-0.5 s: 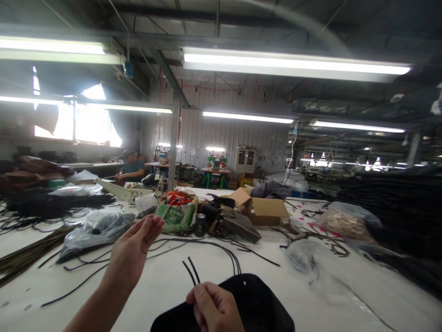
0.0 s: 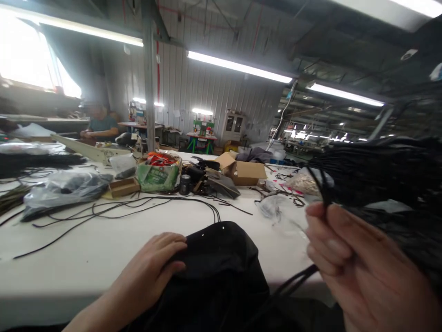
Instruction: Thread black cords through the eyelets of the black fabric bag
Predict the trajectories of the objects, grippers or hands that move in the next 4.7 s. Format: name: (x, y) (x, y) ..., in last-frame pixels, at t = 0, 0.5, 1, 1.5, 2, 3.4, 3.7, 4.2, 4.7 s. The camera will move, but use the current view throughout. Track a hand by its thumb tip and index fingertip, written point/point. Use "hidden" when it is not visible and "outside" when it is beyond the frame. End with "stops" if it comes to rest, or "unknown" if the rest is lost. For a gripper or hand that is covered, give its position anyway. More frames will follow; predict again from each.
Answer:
black fabric bag with eyelets: (207, 281) (219, 287) (223, 285) (198, 280) (188, 268) (203, 268) (206, 267) (207, 266) (171, 295)
black cord: (326, 201) (253, 256) (223, 246) (214, 256) (217, 233) (176, 257) (173, 256) (172, 259) (220, 258)
left hand: (181, 262)/(190, 249) (182, 270)/(191, 264) (191, 248)/(175, 255) (165, 251)/(164, 258) (171, 245)/(156, 253) (170, 248)/(164, 250) (169, 255)/(164, 256) (167, 257)/(172, 252) (177, 233)/(183, 235)
right hand: (323, 206)/(305, 213) (254, 257)/(241, 266) (224, 242)/(220, 256) (210, 255)/(207, 267) (216, 232)/(212, 237) (183, 259)/(180, 263) (176, 258)/(172, 265) (175, 265)/(172, 269) (226, 256)/(218, 258)

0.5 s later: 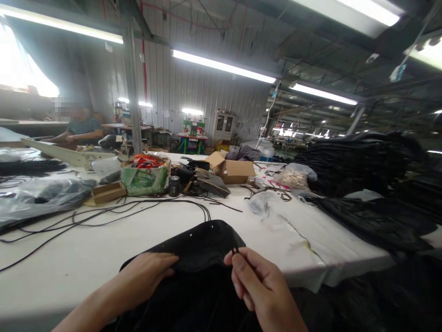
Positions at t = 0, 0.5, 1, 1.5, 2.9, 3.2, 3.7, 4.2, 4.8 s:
black fabric bag with eyelets: (197, 286) (194, 284) (170, 282) (162, 271) (179, 269) (182, 268) (184, 266) (140, 300) (201, 288)
black cord: (235, 252) (210, 245) (200, 256) (205, 233) (162, 260) (160, 259) (159, 263) (204, 257) (211, 268)
left hand: (170, 273)/(180, 266) (177, 250)/(162, 258) (151, 256)/(150, 263) (157, 249)/(141, 259) (156, 252)/(151, 255) (155, 259)/(150, 261) (153, 261)/(159, 256) (163, 235)/(170, 237) (190, 256)/(198, 260)
right hand: (234, 253)/(224, 263) (210, 241)/(208, 255) (197, 255)/(194, 267) (203, 231)/(200, 237) (170, 262)/(167, 266) (163, 262)/(159, 269) (162, 268)/(159, 273) (209, 255)/(203, 257) (209, 264)/(205, 271)

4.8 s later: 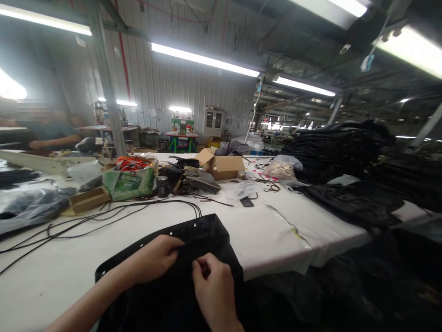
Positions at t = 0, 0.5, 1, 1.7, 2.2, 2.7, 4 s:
black fabric bag with eyelets: (176, 290) (173, 285) (174, 280) (178, 272) (165, 262) (171, 274) (161, 295)
black cord: (200, 266) (194, 265) (197, 265) (194, 263) (192, 257) (189, 252) (166, 206)
left hand: (178, 256)/(187, 259) (176, 252)/(180, 253) (176, 251)/(180, 251) (178, 251)/(181, 251) (184, 246)/(183, 243) (185, 255)/(182, 250) (160, 154)/(157, 161)

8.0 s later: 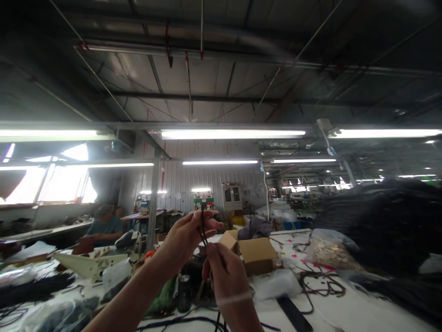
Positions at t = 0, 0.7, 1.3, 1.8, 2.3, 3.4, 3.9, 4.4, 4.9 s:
black cord: (204, 238) (205, 239) (210, 210) (207, 201) (195, 200) (206, 243) (165, 269) (177, 274) (180, 319)
left hand: (203, 212)/(211, 216) (205, 219)/(214, 220) (216, 195)/(217, 203) (210, 185)/(213, 190) (193, 188)/(200, 195) (190, 213)/(199, 218) (160, 232)/(176, 232) (180, 264)/(190, 262) outside
right hand: (208, 243)/(201, 259) (209, 238)/(204, 259) (213, 217)/(208, 235) (210, 202)/(209, 220) (199, 200)/(196, 214) (210, 231)/(208, 244) (266, 274)/(268, 272) (167, 280)/(171, 271) (176, 312)/(177, 327)

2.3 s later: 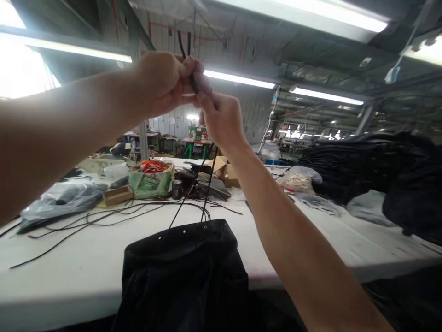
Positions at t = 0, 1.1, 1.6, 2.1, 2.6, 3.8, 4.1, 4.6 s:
black fabric bag with eyelets: (185, 281) (185, 281) (185, 281) (185, 281) (185, 281) (164, 288) (158, 300) (160, 300)
black cord: (194, 87) (203, 148) (155, 166) (167, 166) (173, 201) (141, 266) (136, 269) (139, 266)
left hand: (191, 63)/(202, 74) (185, 109)/(198, 117) (141, 120)/(165, 127) (169, 157)/(183, 159) (112, 220)/(125, 225) (143, 316)/(131, 275) (137, 292)/(115, 278) (138, 292)/(121, 272)
right hand: (199, 87)/(194, 112) (210, 135)/(205, 150) (254, 184)/(255, 183) (153, 169)/(160, 164) (170, 197)/(171, 205) (135, 266)/(135, 273) (129, 269)/(129, 276) (137, 263)/(138, 276)

